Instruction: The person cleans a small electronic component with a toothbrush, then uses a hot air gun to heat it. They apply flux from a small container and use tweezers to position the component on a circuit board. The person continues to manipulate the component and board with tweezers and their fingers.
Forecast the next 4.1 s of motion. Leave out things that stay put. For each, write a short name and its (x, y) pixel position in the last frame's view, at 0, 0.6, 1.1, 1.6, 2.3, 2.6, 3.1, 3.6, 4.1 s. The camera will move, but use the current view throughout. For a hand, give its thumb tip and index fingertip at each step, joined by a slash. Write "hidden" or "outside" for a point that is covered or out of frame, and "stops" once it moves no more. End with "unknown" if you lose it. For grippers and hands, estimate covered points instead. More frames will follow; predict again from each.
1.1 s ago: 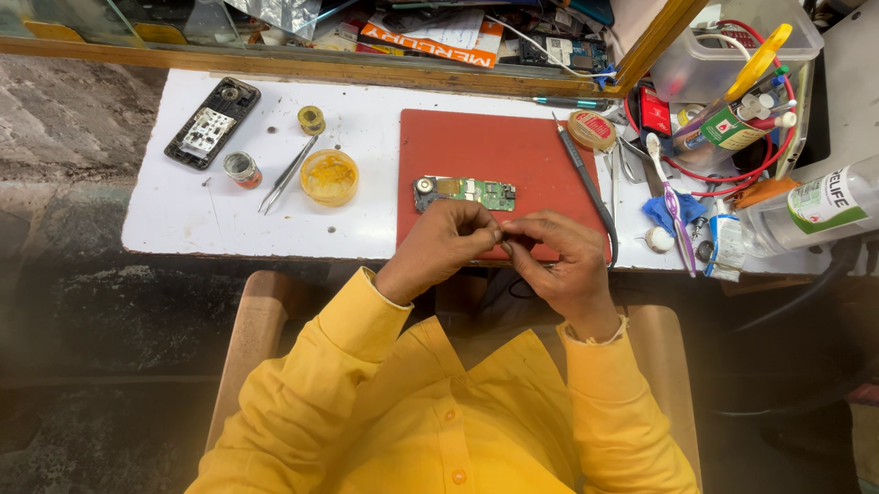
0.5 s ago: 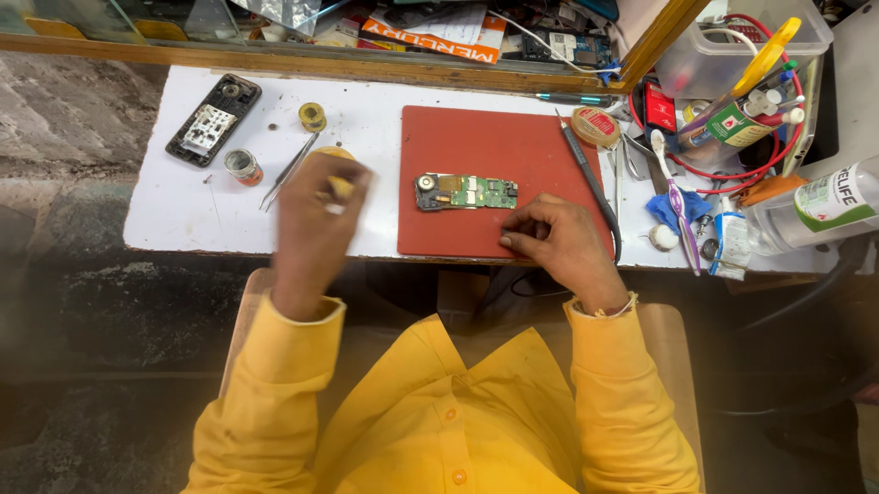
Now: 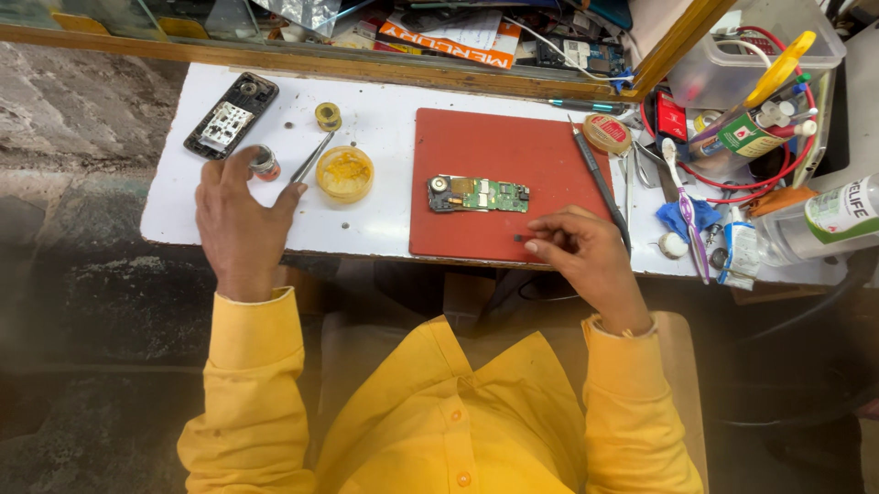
metal tweezers: (309, 163) (307, 164) (460, 240) (576, 289) (565, 268) (563, 269) (552, 267) (580, 260) (585, 246)
left hand: (301, 192)/(257, 160) (289, 184)/(280, 183) (406, 259)/(412, 266) (520, 287)/(528, 285) (515, 247)/(516, 245) (516, 238)/(510, 242) (517, 224)/(502, 238) (521, 217)/(518, 246) (499, 238)/(507, 227)
right hand: (530, 247)/(530, 229) (562, 273)/(564, 262) (560, 319)/(572, 274) (578, 295)/(572, 282) (563, 279)/(565, 263) (554, 276)/(559, 259) (544, 286)/(545, 273) (566, 261)/(585, 259) (582, 243)/(583, 237)

